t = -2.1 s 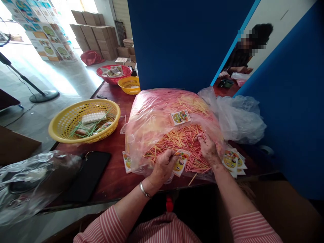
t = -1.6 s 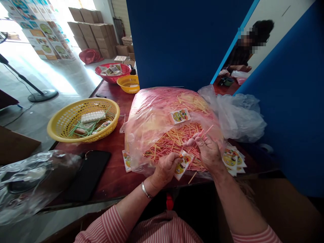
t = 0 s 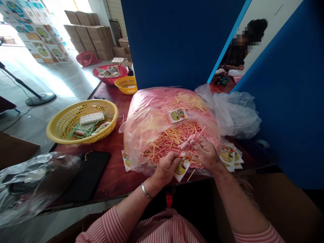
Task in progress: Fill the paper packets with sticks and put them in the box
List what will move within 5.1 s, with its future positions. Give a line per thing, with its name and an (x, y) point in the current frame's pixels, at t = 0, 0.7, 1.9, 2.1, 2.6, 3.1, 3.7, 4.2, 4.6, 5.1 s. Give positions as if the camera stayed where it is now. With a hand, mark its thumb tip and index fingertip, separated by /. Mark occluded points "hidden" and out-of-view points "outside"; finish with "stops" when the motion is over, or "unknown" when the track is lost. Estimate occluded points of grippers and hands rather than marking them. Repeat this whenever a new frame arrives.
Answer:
printed paper packet: (181, 168) (176, 149) (226, 154) (226, 147) stops
printed paper packet: (127, 160) (127, 160) (127, 160) (127, 160) (126, 160) (110, 147) (173, 161) (176, 161) (176, 159) (185, 176)
small bunch of pink sticks: (195, 139) (182, 146) hidden hidden hidden hidden hidden hidden hidden hidden
small bunch of pink sticks: hidden hidden hidden hidden hidden (202, 131) (203, 130) (197, 136) (195, 139) (193, 151)
left hand: (179, 159)/(180, 161) (180, 152)/(178, 153) (120, 151)/(119, 149) (123, 156)/(120, 158) (125, 154)/(125, 155) (102, 148)/(99, 148) (169, 155)/(169, 158) (176, 155)/(175, 158) (175, 155)/(174, 159) (184, 169)/(188, 171)
right hand: (191, 141)/(186, 144) (190, 138)/(183, 137) (226, 144)/(226, 141) (206, 139)/(201, 136) (202, 137)/(197, 135) (201, 135)/(200, 138) (203, 127)/(199, 131) (196, 132)/(192, 136) (194, 135)/(190, 139) (194, 143)/(192, 144)

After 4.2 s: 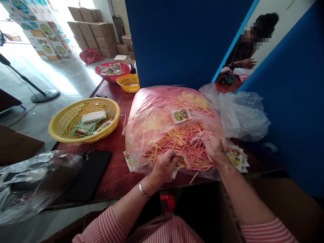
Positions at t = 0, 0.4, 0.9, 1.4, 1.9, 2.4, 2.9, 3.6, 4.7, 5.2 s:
printed paper packet: (179, 164) (178, 162) (188, 180) (191, 181) (193, 182) (193, 182) (192, 182) (190, 182) (182, 179) (180, 175)
small bunch of pink sticks: (201, 138) (199, 141) (196, 153) (195, 154) (196, 155) (195, 157) (193, 158) (194, 158) (196, 156) (191, 158)
left hand: (178, 158)/(178, 161) (177, 158)/(177, 162) (187, 173)/(192, 175) (189, 174)/(192, 176) (191, 174)/(194, 177) (191, 175)/(194, 177) (189, 175)/(193, 177) (188, 178)/(192, 179) (183, 173)/(183, 175) (181, 168)/(181, 170)
right hand: (200, 134)/(195, 138) (198, 137)/(194, 141) (198, 146)/(196, 146) (196, 148)/(189, 146) (197, 150)/(190, 145) (195, 151)/(189, 147) (193, 152)/(186, 148) (195, 152)/(188, 150) (202, 151)/(199, 151) (194, 153)/(193, 154)

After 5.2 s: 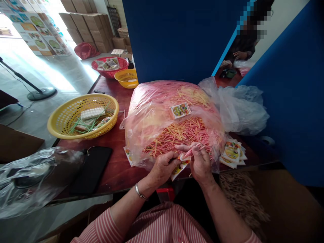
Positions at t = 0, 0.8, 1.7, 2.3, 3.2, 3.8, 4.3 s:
printed paper packet: (179, 168) (177, 168) (175, 163) (177, 162) (177, 162) (180, 169) (232, 161)
left hand: (180, 162)/(180, 164) (180, 161)/(177, 162) (177, 158)/(174, 157) (178, 157)/(175, 157) (177, 158)/(178, 159) (182, 161)/(184, 161) (235, 155)/(230, 154)
right hand: (193, 147)/(192, 148) (188, 146)/(185, 149) (199, 148)/(198, 148) (201, 149)/(200, 149) (198, 152)/(188, 152) (181, 157)/(174, 141) (252, 145)/(250, 141)

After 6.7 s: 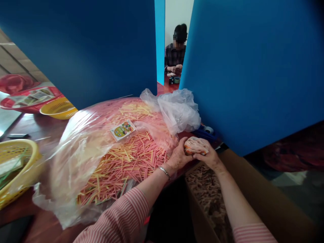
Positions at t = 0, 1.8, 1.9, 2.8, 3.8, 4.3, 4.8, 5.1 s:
stack of filled paper packets: (196, 148) hidden (242, 217) (233, 224) (234, 236) hidden hidden hidden

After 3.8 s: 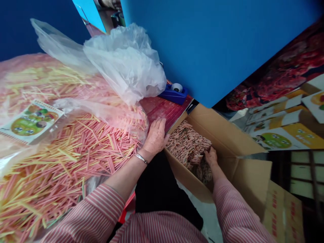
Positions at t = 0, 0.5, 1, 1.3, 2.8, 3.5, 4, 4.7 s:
left hand: (168, 134)/(166, 119) (170, 136)/(166, 121) (131, 184)/(133, 174) (129, 192)/(122, 184) outside unknown
right hand: (204, 148)/(204, 145) (198, 155)/(194, 158) (160, 154)/(160, 149) (145, 147)/(148, 149) unknown

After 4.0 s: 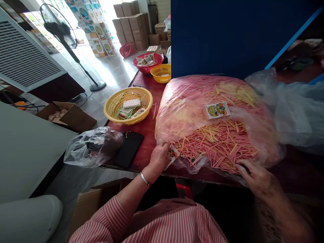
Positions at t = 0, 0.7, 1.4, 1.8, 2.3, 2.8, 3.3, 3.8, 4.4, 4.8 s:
printed paper packet: (172, 155) (172, 156) (211, 165) (213, 166) (214, 163) (215, 159) (216, 161) (214, 158) (217, 149) (219, 149)
small bunch of pink and yellow sticks: hidden hidden hidden hidden (256, 134) (265, 130) (250, 135) (229, 139) (226, 135) (223, 138)
left hand: (167, 153)/(171, 148) (165, 150)/(168, 148) (207, 153)/(204, 155) (214, 161)/(209, 156) (212, 157)/(208, 157) (210, 152)/(210, 156) (216, 154)/(214, 156) (215, 150)/(212, 152) (217, 145)/(214, 143) (219, 143)/(216, 144)
right hand: (237, 166)/(235, 164) (261, 151)/(250, 143) (253, 144)/(247, 144) (255, 139)/(249, 139) (252, 138)/(245, 139) (262, 129)/(260, 129) (244, 135)/(244, 133) (231, 139)/(227, 137) (233, 135)/(221, 133) (228, 135)/(225, 135)

